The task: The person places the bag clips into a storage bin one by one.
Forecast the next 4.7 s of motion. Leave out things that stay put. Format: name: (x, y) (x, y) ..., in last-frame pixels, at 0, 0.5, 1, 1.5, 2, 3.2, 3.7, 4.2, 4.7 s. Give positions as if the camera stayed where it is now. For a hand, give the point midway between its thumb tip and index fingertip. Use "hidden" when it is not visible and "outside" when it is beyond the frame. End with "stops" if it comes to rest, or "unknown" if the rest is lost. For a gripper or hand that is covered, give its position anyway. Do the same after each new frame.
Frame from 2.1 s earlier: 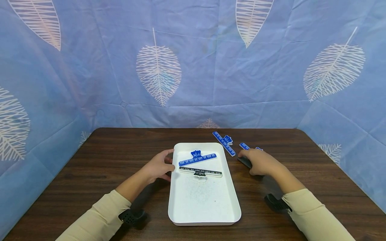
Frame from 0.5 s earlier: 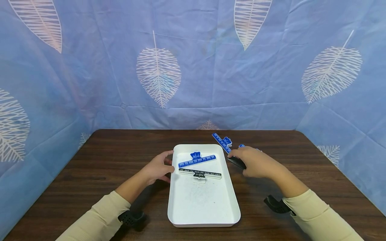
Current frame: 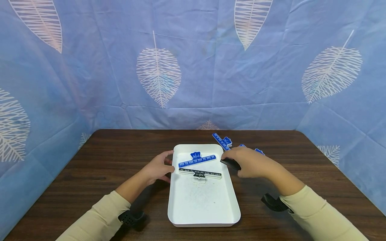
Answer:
plain black bag clip: (232, 165) (226, 164) (217, 167) (212, 169) (203, 174) (197, 194) (190, 200) stops
black-and-white piano-key bag clip: (200, 173) (200, 173) (200, 173) (200, 173) (200, 173) (180, 176) (196, 174) stops
right hand: (235, 165) (228, 165) (220, 169) (211, 172) (202, 177) (195, 200) (189, 200) (188, 192) (194, 188)

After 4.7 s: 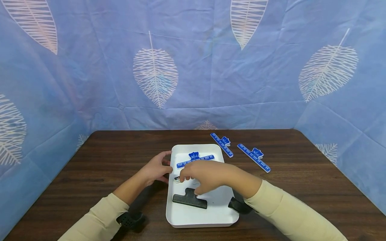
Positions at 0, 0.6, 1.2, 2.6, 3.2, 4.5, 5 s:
right hand: (193, 189) (199, 182) (205, 179) (237, 165) (246, 159) (256, 154) (256, 157)

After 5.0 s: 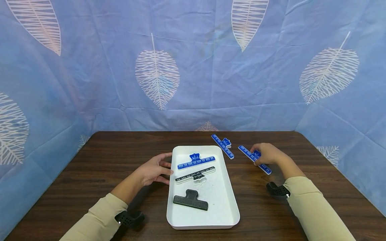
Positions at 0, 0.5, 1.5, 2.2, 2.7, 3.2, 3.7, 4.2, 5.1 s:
blue piano-key bag clip: (255, 159) (255, 159) (256, 159) (254, 160) (252, 162) (249, 162) (245, 162) (237, 164) (225, 164)
right hand: (257, 158) (257, 158) (258, 159) (256, 161) (255, 162) (252, 164) (247, 164) (240, 166) (228, 165)

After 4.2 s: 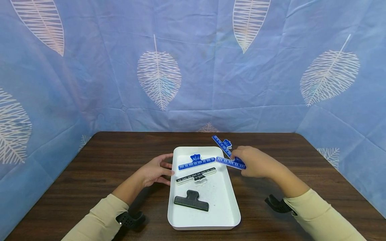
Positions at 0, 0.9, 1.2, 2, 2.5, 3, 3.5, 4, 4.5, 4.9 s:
blue piano-key bag clip: (238, 165) (226, 165) (220, 166) (207, 166) (202, 167) stops
right hand: (241, 166) (229, 166) (223, 167) (211, 169) (206, 170) (205, 173) (205, 172) (207, 172) (214, 166) (220, 161)

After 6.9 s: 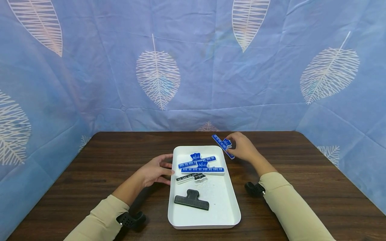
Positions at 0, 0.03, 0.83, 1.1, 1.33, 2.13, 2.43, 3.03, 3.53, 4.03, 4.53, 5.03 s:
blue piano-key bag clip: (224, 146) (224, 146) (224, 145) (224, 145) (225, 145) (231, 147) (232, 147) (234, 147) (235, 148) (236, 149) (234, 148) (228, 147)
right hand: (231, 145) (231, 145) (227, 144) (227, 145) (228, 146) (234, 149) (235, 149) (237, 149) (238, 150) (238, 151) (236, 150) (231, 149)

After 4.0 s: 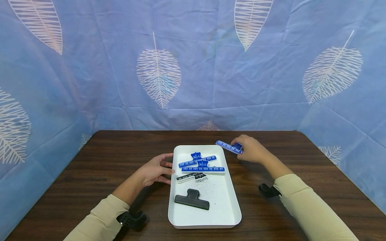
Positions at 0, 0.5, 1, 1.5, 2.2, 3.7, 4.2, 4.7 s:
blue piano-key bag clip: (237, 149) (235, 148) (229, 147) (223, 149) (211, 151) (202, 155) (204, 155) (200, 157)
right hand: (239, 150) (237, 150) (232, 149) (225, 150) (214, 153) (205, 156) (208, 158) (213, 152)

